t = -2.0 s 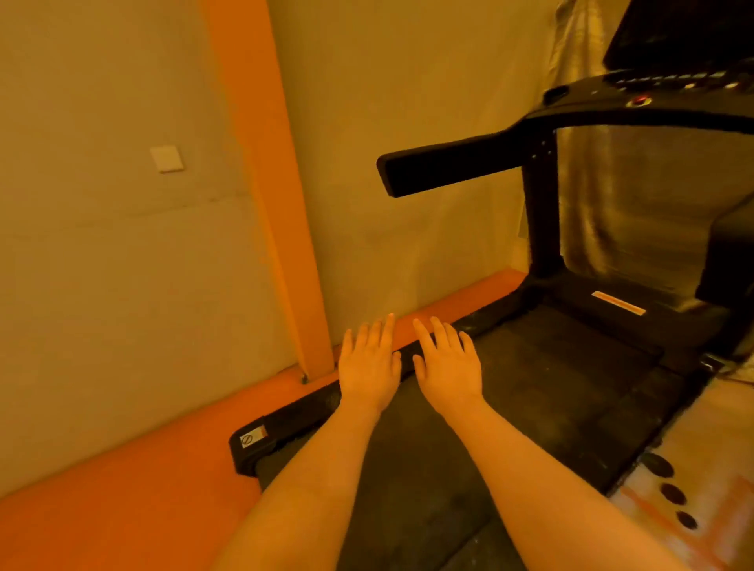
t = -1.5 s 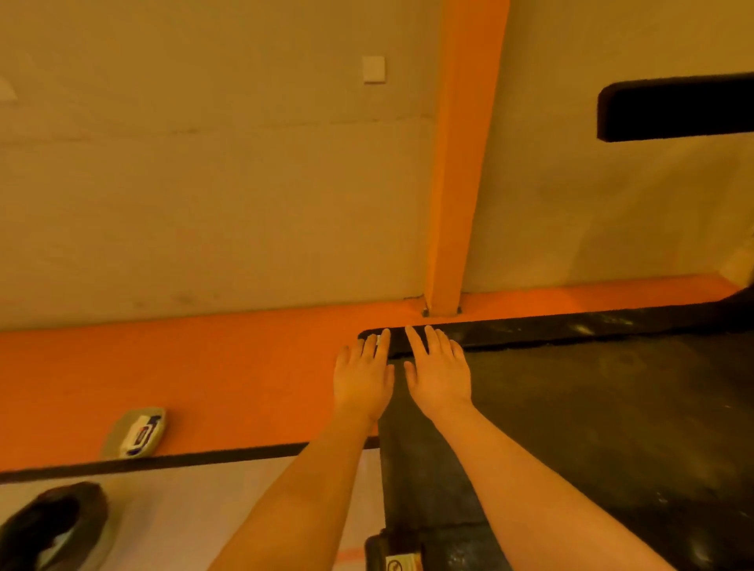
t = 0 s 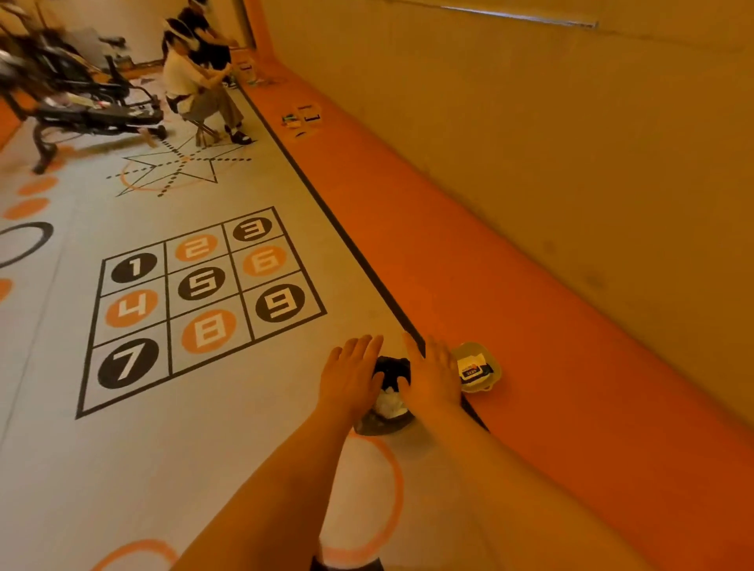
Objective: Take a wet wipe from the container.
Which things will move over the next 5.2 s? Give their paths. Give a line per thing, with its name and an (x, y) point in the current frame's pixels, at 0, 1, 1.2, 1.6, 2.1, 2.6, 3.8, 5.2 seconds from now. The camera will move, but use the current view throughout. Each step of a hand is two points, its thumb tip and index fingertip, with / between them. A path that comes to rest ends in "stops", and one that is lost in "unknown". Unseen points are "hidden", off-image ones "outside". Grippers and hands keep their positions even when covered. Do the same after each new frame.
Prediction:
left hand: (383, 364)/(380, 329) (363, 231)/(372, 211) (381, 224)/(397, 209) (387, 193)/(405, 187) (445, 199)/(466, 198) (497, 232)/(520, 239) (497, 296)/(513, 308) (475, 356)/(487, 368)
right hand: (397, 369)/(410, 325) (382, 248)/(403, 231) (399, 242)/(421, 227) (393, 214)/(414, 204) (443, 226)/(466, 222) (488, 255)/(514, 259) (476, 295)/(489, 307) (468, 365)/(482, 370)

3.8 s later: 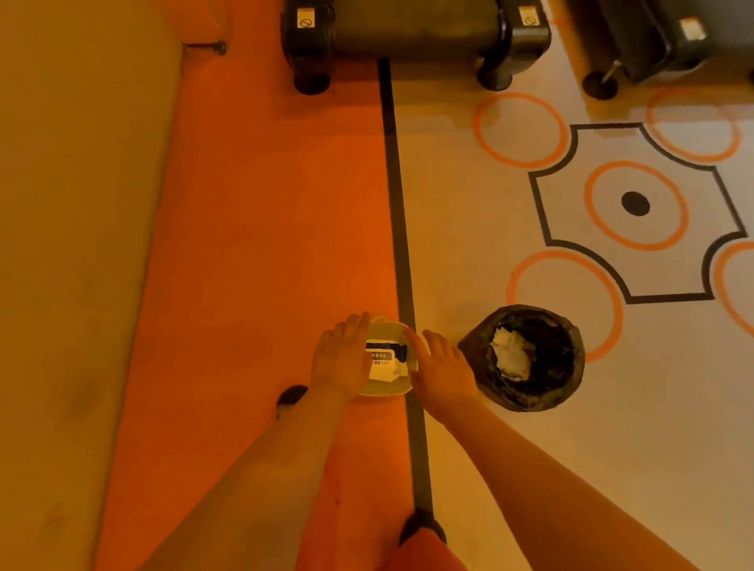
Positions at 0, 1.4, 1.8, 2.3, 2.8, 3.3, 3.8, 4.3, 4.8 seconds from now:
left hand: (369, 348)/(365, 307) (369, 365)/(362, 344) (365, 365)/(366, 354) (363, 368)/(365, 355) (364, 369)/(365, 355) (374, 368)/(368, 354) (382, 359)/(381, 351) (381, 353)/(380, 355) (374, 358)/(375, 359)
right hand: (409, 366)/(409, 324) (380, 364)/(368, 348) (374, 362)/(377, 361) (371, 357)/(379, 359) (374, 354)/(375, 357) (394, 353)/(394, 356) stops

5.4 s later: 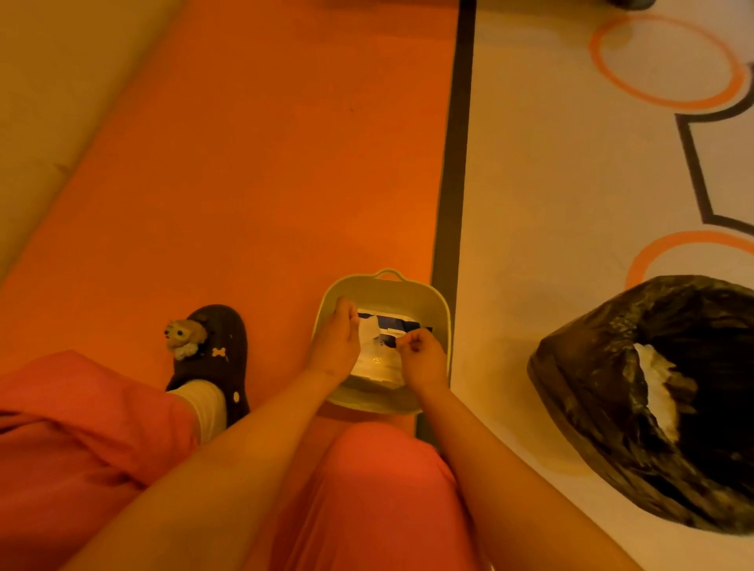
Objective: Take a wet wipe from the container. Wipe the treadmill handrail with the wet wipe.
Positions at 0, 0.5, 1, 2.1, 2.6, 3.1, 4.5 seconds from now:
white wet wipe: (368, 331) (345, 328) (341, 323) (361, 255) (361, 98) (326, 79) hidden
left hand: (355, 313)/(355, 319) (336, 316)/(337, 317) (333, 311)/(333, 315) (366, 241)/(359, 237) (338, 79)/(325, 84) outside unknown
right hand: (404, 338)/(400, 341) (383, 350)/(369, 346) (365, 341)/(366, 362) (371, 251)/(355, 270) (383, 75)/(394, 65) outside unknown

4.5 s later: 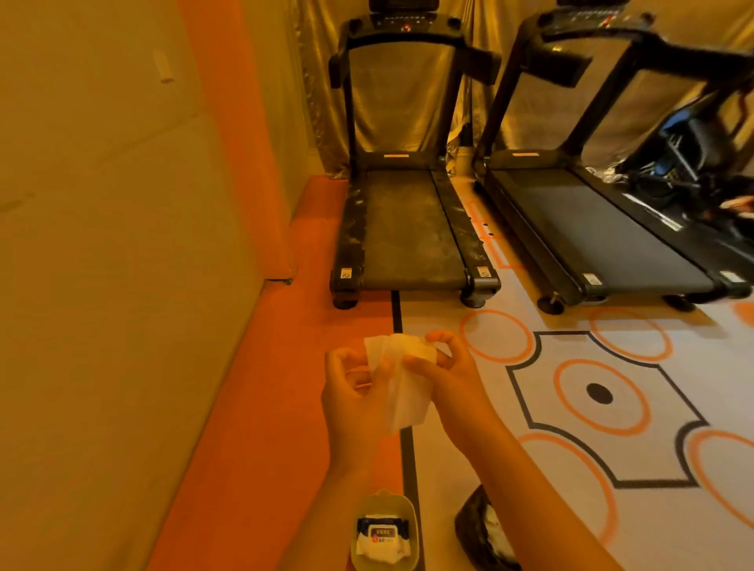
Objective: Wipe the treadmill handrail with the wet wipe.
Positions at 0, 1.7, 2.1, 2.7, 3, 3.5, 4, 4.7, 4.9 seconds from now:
white wet wipe: (402, 377) (400, 326) (392, 291) (279, 310) (131, 233) (127, 94) (237, 53) (293, 90) (305, 99)
right hand: (406, 355)/(423, 333) (446, 287)/(436, 280) (483, 292)/(506, 264) (320, 277)/(314, 276) (172, 200)/(164, 216) (165, 54)/(154, 67) (242, 31)/(238, 30) (293, 89)/(297, 92) (309, 102)/(314, 105)

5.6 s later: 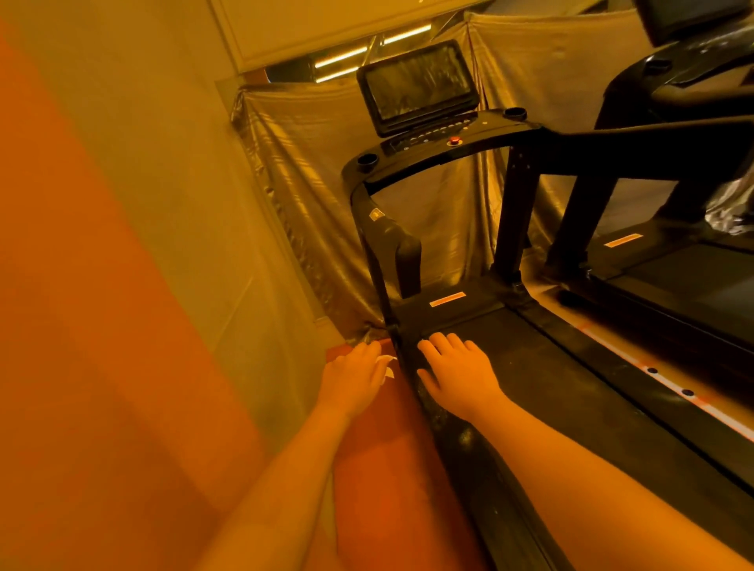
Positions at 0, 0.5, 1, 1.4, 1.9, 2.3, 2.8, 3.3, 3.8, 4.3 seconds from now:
white wet wipe: (385, 365) (330, 299) (303, 272) (279, 254) (296, 247) (309, 253) (321, 252) (355, 242) (381, 243) (383, 257)
left hand: (388, 356)/(378, 359) (328, 292)/(321, 300) (303, 267)/(296, 275) (281, 251)/(273, 255) (299, 242)/(296, 249) (310, 249)/(309, 254) (322, 246)/(322, 251) (357, 237)/(355, 242) (384, 241)/(381, 244) (388, 255)/(383, 258)
right hand: (422, 373)/(424, 350) (354, 320)/(353, 303) (314, 275)/(321, 263) (299, 258)/(305, 248) (301, 246)/(310, 243) (314, 252)/(320, 250) (331, 246)/(337, 245) (361, 247)/(365, 246) (380, 245)/(384, 247) (372, 256)/(372, 257)

